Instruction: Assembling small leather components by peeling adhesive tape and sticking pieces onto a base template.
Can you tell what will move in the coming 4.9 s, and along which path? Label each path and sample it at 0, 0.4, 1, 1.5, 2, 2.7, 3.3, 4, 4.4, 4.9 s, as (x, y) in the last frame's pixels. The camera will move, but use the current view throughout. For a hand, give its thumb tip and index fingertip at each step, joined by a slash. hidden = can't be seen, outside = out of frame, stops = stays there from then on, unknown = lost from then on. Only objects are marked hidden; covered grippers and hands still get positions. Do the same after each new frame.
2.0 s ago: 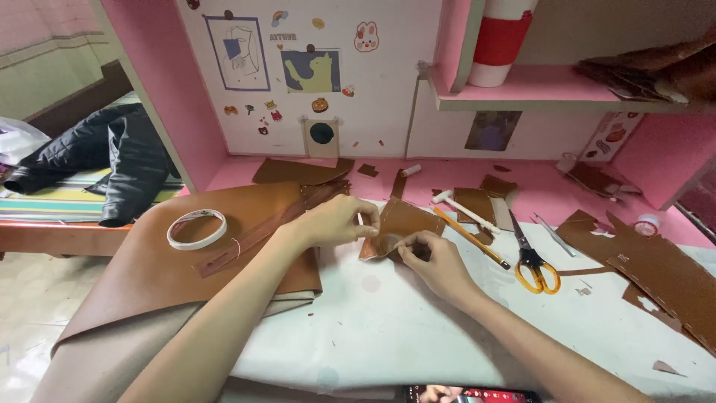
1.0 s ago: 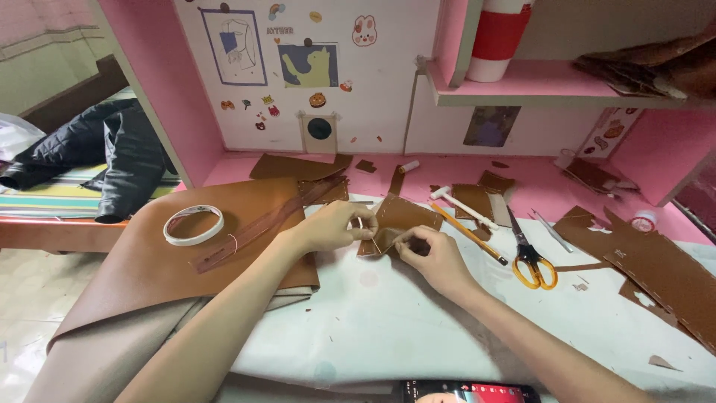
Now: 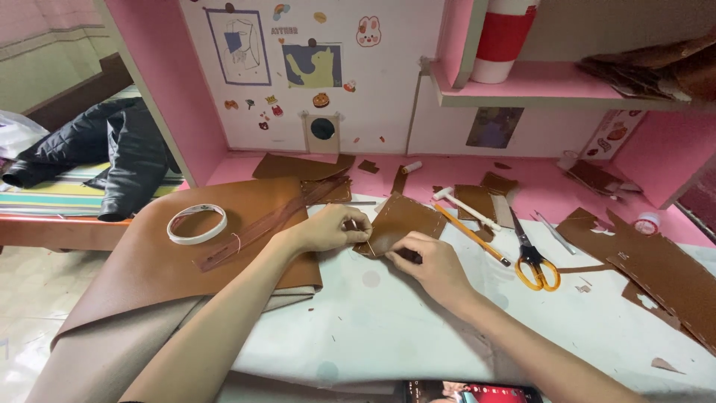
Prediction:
stitched brown leather wallet panel: (401, 225) (402, 225) (405, 224) (407, 220) (409, 220) (413, 217) (418, 223) (403, 222) stops
needle with white thread: (369, 245) (375, 247) (379, 251) hidden hidden hidden (393, 234) (372, 261) stops
left hand: (365, 239)/(366, 238) (369, 243)/(372, 241) (376, 248)/(378, 244) (373, 241)/(372, 240) (380, 238)/(381, 237) (411, 237)/(410, 236) (408, 219)/(413, 217) (358, 249)/(358, 237) (346, 242)/(344, 245) (361, 257)/(356, 244)

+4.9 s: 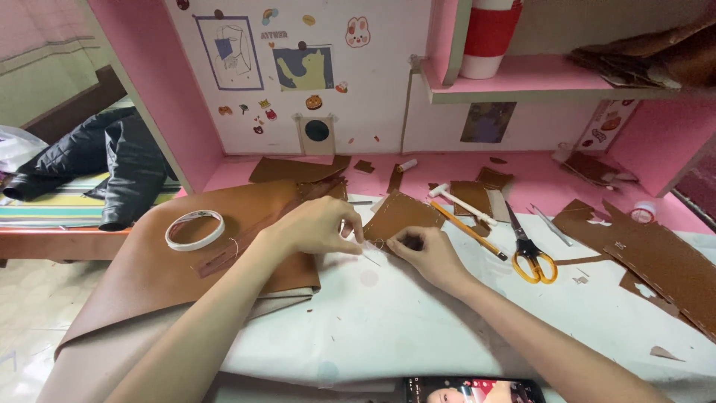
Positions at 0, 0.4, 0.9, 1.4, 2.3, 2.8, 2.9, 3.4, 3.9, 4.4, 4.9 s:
stitched brown leather wallet panel: (401, 219) (401, 219) (404, 219) (406, 220) (402, 200) (403, 219) (399, 218) (368, 294) stops
needle with white thread: (370, 259) (372, 259) (378, 238) (383, 226) hidden hidden hidden hidden (373, 256) (376, 257) (366, 230)
left hand: (359, 255)/(353, 243) (363, 260)/(365, 257) (365, 251)/(363, 250) (395, 214)/(393, 218) (432, 248)/(439, 254) (450, 325)/(454, 330) (449, 318)/(454, 322) (403, 189)/(411, 188) (375, 220)/(380, 221) (374, 215)/(379, 217) (354, 194)/(364, 200)
right hand: (393, 245)/(392, 249) (395, 244)/(391, 248) (394, 242)/(392, 245) (395, 239)/(394, 243) (412, 234)/(396, 231) (397, 244)/(395, 246) (396, 243)/(393, 244) (392, 244)/(395, 247) (384, 241)/(389, 244) (387, 242)/(390, 244) (387, 251)/(395, 256)

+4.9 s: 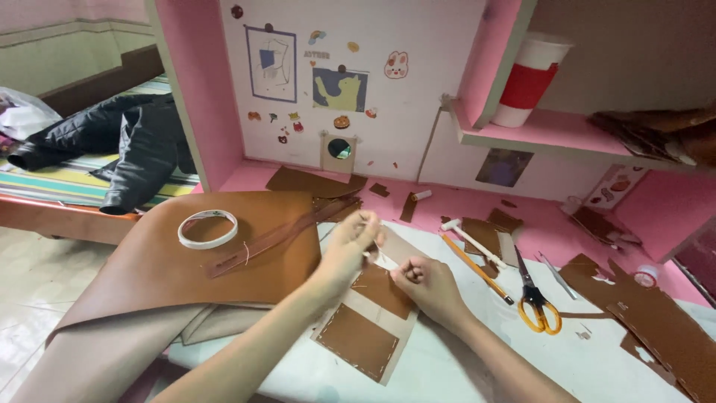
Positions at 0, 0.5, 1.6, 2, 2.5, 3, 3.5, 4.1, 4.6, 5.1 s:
needle with white thread: (378, 253) (376, 252) (381, 272) (386, 274) hidden hidden hidden hidden hidden hidden
left hand: (374, 217)/(381, 223) (364, 217)/(368, 222) (373, 274)/(371, 279) (375, 276)/(373, 279) (381, 277)/(374, 275) (381, 277)/(380, 275) (378, 287)/(375, 287) (378, 278)/(378, 291) (380, 281)/(376, 292) (385, 281)/(379, 290)
right hand: (392, 276)/(398, 283) (395, 280)/(400, 287) (399, 285)/(401, 287) (399, 288)/(402, 290) (396, 298)/(401, 289) stops

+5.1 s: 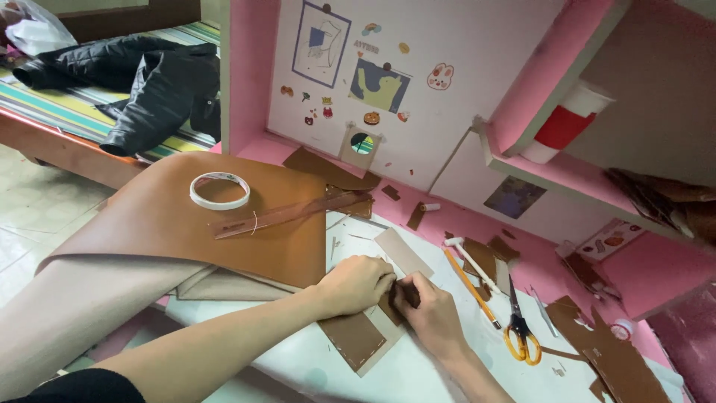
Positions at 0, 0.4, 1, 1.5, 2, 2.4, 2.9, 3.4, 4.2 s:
needle with white thread: hidden hidden hidden hidden (396, 282) (396, 280) (391, 265) (384, 277) (378, 232)
left hand: (388, 281)/(380, 288) (384, 282)/(379, 297) (384, 283)/(376, 292) (386, 259)/(385, 265) (390, 276)/(387, 278) (390, 279)/(387, 278) (395, 253)/(390, 253) (383, 203)/(386, 207) (361, 175)/(366, 177)

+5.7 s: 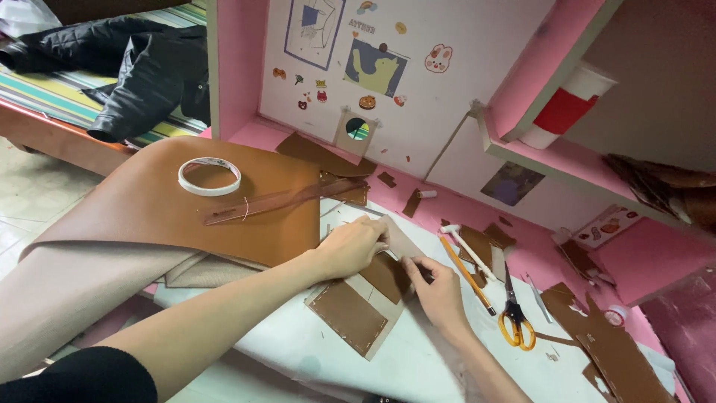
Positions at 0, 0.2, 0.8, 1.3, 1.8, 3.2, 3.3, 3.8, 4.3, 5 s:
needle with white thread: (392, 254) (391, 253) (391, 255) (393, 256) (393, 254) (393, 239) (392, 239) (389, 256) stops
left hand: (383, 248)/(381, 241) (384, 244)/(379, 244) (383, 248)/(381, 246) (385, 250)/(382, 249) (386, 243)/(387, 245) (397, 203)/(403, 204) (391, 197)/(401, 201) (391, 244)/(388, 244) (386, 243)/(386, 248) (384, 238)/(387, 250)
right hand: (406, 262)/(400, 267) (405, 267)/(400, 271) (404, 266)/(401, 269) (398, 270)/(401, 270) (397, 273)/(401, 269) stops

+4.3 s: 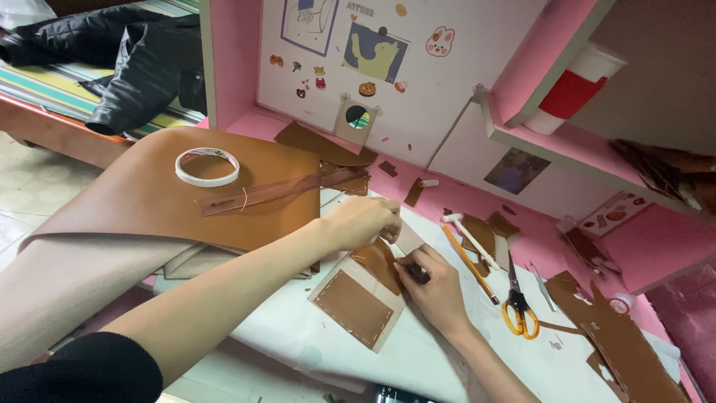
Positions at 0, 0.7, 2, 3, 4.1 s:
stitched brown leather wallet panel: (366, 288) (365, 288) (380, 300) stops
left hand: (387, 234)/(388, 240) (385, 229)/(389, 242) (392, 260)/(395, 256) (388, 249)/(390, 249) (388, 249)/(393, 245)

